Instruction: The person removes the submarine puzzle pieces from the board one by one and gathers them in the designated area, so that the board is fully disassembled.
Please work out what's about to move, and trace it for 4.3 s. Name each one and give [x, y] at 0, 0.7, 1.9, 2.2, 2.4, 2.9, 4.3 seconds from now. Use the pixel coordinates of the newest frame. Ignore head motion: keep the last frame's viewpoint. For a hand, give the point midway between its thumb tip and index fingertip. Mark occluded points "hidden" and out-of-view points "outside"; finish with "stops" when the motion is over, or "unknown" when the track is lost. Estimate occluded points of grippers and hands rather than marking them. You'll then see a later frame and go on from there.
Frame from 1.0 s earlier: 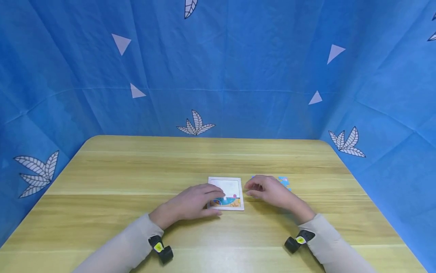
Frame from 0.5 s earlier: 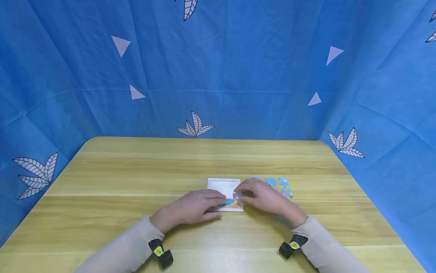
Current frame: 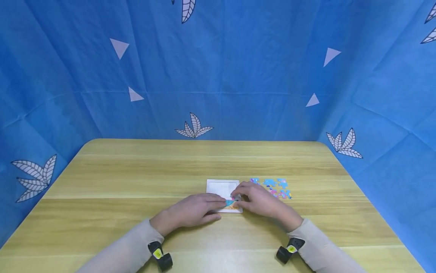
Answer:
orange and blue corner puzzle piece with pink tab: [234, 205] [234, 206] [234, 205] [237, 202] [242, 200] [256, 200] [292, 205]
right hand: [233, 200] [234, 201] [235, 197] [239, 194] [242, 192] [255, 192] [291, 197]

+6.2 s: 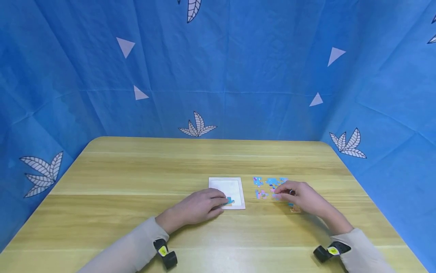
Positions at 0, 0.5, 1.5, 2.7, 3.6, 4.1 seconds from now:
right hand: [277, 195] [255, 192] [230, 199] [229, 203] stops

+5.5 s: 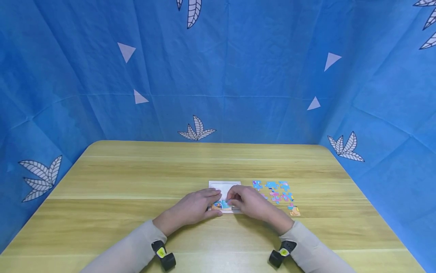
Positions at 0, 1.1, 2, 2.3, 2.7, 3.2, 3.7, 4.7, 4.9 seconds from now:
mostly blue edge puzzle piece: [227, 206] [245, 201] [268, 202] [274, 205] [278, 209] stops
right hand: [229, 201] [249, 198] [271, 197] [276, 199] [279, 202] [279, 202] [267, 200] [231, 199] [225, 198]

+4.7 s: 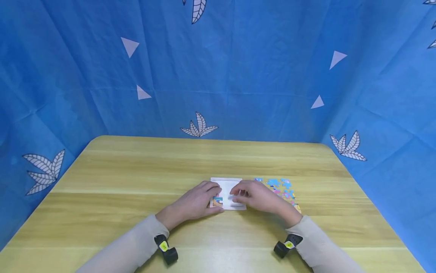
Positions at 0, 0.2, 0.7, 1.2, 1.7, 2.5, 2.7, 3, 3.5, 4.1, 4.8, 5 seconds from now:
blue and sand-colored corner puzzle piece: [217, 202] [217, 202] [217, 201] [219, 202] [220, 202] [222, 202] [223, 201] [225, 201] [224, 201] [230, 196] [247, 196] [250, 197]
right hand: [233, 196] [227, 195] [220, 196] [221, 198] [224, 199] [227, 200] [228, 200] [230, 200] [229, 198] [235, 191] [247, 189] [250, 189]

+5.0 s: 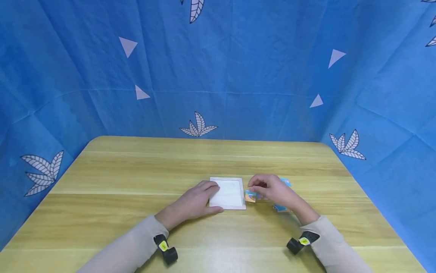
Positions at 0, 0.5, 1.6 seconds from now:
blue and sand-colored corner puzzle piece: [250, 196] [260, 201] hidden
right hand: [250, 188] [258, 193] unknown

